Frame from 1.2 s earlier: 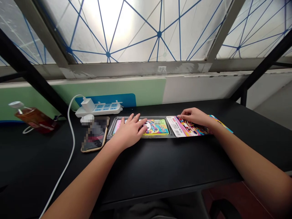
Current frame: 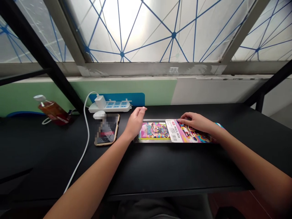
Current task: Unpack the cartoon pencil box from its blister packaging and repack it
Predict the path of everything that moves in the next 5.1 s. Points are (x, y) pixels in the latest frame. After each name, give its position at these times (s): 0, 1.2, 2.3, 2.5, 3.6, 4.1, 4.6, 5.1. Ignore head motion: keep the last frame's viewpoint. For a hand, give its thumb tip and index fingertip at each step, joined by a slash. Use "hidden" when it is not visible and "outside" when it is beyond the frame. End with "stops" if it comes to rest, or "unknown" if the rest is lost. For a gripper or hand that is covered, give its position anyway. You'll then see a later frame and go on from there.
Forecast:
green cartoon pencil box: (162, 131) hidden (159, 128) (157, 128) (165, 123) (162, 126) (158, 126) (154, 125)
clear plastic blister tray: (162, 131) hidden (159, 127) (157, 127) (165, 125) (162, 128) (158, 127) (154, 126)
colorful cartoon backing card: (195, 131) (170, 130) (161, 139) (160, 139) (164, 115) (163, 121) (159, 123) (179, 123)
left hand: (144, 107)/(147, 110) (150, 120)/(150, 117) (158, 135)/(154, 118) (155, 135)/(152, 119) (157, 129)/(157, 114) (157, 133)/(155, 124) (158, 136)/(152, 117) unknown
right hand: (178, 120)/(180, 122) (179, 120)/(181, 122) (177, 139)/(177, 142) (175, 141)/(178, 142) (171, 129)/(174, 117) (169, 129)/(166, 123) (163, 141)/(156, 125) (182, 123)/(181, 123)

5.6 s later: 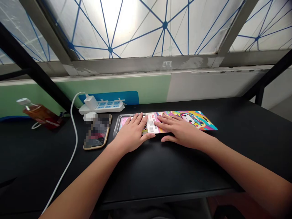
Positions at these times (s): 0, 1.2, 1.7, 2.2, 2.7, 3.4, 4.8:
green cartoon pencil box: (143, 124) (146, 121) (145, 121) (146, 120) (152, 124) (156, 147) (157, 150)
colorful cartoon backing card: (181, 122) (157, 146) (149, 134) stops
left hand: (153, 133)/(147, 116) (148, 126)/(146, 118) (143, 124)/(139, 117) (140, 123)/(137, 113) (131, 128)/(135, 119) (131, 159)/(131, 139) (135, 163)/(125, 139)
right hand: (162, 139)/(154, 123) (132, 160)/(127, 152) (152, 125)/(153, 120) (155, 126)/(157, 114) (174, 128)/(170, 119) (179, 163)/(171, 144) unknown

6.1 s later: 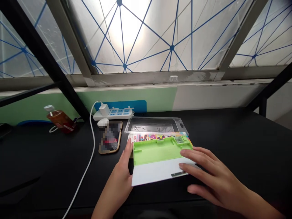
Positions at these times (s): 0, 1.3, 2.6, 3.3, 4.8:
green cartoon pencil box: (163, 157) (163, 124) (153, 126) (154, 128) (152, 139)
clear plastic blister tray: (155, 127) hidden (154, 126) (154, 129) (152, 140)
colorful cartoon backing card: (156, 137) (156, 137) (176, 153) (190, 148) (209, 138)
left hand: (142, 166)/(129, 139) (147, 136)/(139, 120) (157, 127)/(152, 120) (157, 127)/(155, 125) (171, 141)/(164, 132)
right hand: (189, 183)/(180, 166) (190, 134)/(188, 124) (177, 155)/(174, 151) (177, 131)/(183, 132) (183, 127)/(185, 129)

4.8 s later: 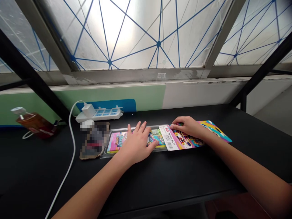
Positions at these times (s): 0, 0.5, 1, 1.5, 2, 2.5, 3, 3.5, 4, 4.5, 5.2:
green cartoon pencil box: (139, 140) (140, 140) (141, 141) (147, 142) hidden hidden hidden hidden hidden (150, 123) (152, 135)
clear plastic blister tray: (139, 141) (141, 141) (141, 142) (147, 144) hidden hidden hidden hidden hidden (150, 123) (154, 135)
colorful cartoon backing card: (195, 135) (206, 131) (191, 139) (190, 140) (160, 143) (159, 143) (159, 141) (166, 135) (159, 139) (147, 130) (152, 145)
left hand: (158, 141)/(152, 131) (158, 141)/(152, 132) (164, 140)/(159, 129) (146, 129)/(142, 125) (144, 124)/(143, 120) (122, 124)/(124, 122) (125, 127)/(124, 123) (136, 123)/(132, 121) (127, 128)/(125, 125) (114, 124)/(123, 123) (134, 149)/(136, 130)
right hand: (171, 126)/(173, 127) (178, 124)/(180, 125) (166, 127)/(170, 129) (168, 128)/(169, 127) (139, 132)/(141, 130) (179, 132)/(174, 125) (173, 131)/(171, 129) (177, 127)/(177, 127) (173, 129)/(175, 128) (173, 128)/(178, 125) (173, 144)/(164, 129)

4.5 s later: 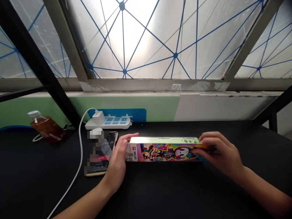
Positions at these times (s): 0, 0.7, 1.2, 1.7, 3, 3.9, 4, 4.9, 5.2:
green cartoon pencil box: (167, 141) (167, 153) (173, 148) (169, 156) (151, 153) (150, 146) (151, 145) (157, 144) (157, 144)
clear plastic blister tray: (167, 140) (170, 155) (175, 150) (170, 159) (152, 156) (153, 149) (153, 148) (159, 144) (159, 144)
colorful cartoon backing card: (167, 153) (170, 170) (175, 162) (168, 147) (194, 150) (218, 146) (228, 147) (167, 181) (167, 180)
left hand: (126, 139)/(135, 137) (146, 170)/(149, 145) (154, 163)/(159, 136) (147, 159)/(155, 152) (159, 171)/(150, 143) (147, 155)/(147, 141) (146, 153)/(147, 140) (153, 150)/(153, 139) (150, 148)/(148, 136)
right hand: (195, 149)/(202, 146) (192, 168)/(181, 147) (193, 155)/(190, 133) (192, 157)/(187, 151) (188, 172)/(177, 152) (203, 149)/(186, 140) (211, 145)/(193, 135) (151, 184)/(149, 180) (168, 142)/(167, 136)

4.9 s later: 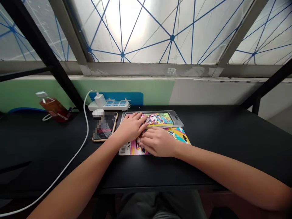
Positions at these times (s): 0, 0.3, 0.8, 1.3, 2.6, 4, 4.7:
green cartoon pencil box: (151, 120) (150, 120) (151, 119) (156, 126) (160, 144) (153, 140) (160, 147)
left hand: (146, 124)/(147, 117) (144, 122)/(143, 115) (142, 120)/(142, 110) (138, 128)/(142, 122) (134, 148)/(129, 132) (135, 148)/(129, 127) (134, 150)/(131, 131)
right hand: (143, 142)/(142, 143) (159, 119)/(160, 115) (159, 123)/(162, 114) (177, 131)/(171, 122) (187, 150)/(187, 128) (153, 133)/(155, 130) (191, 161)/(182, 131)

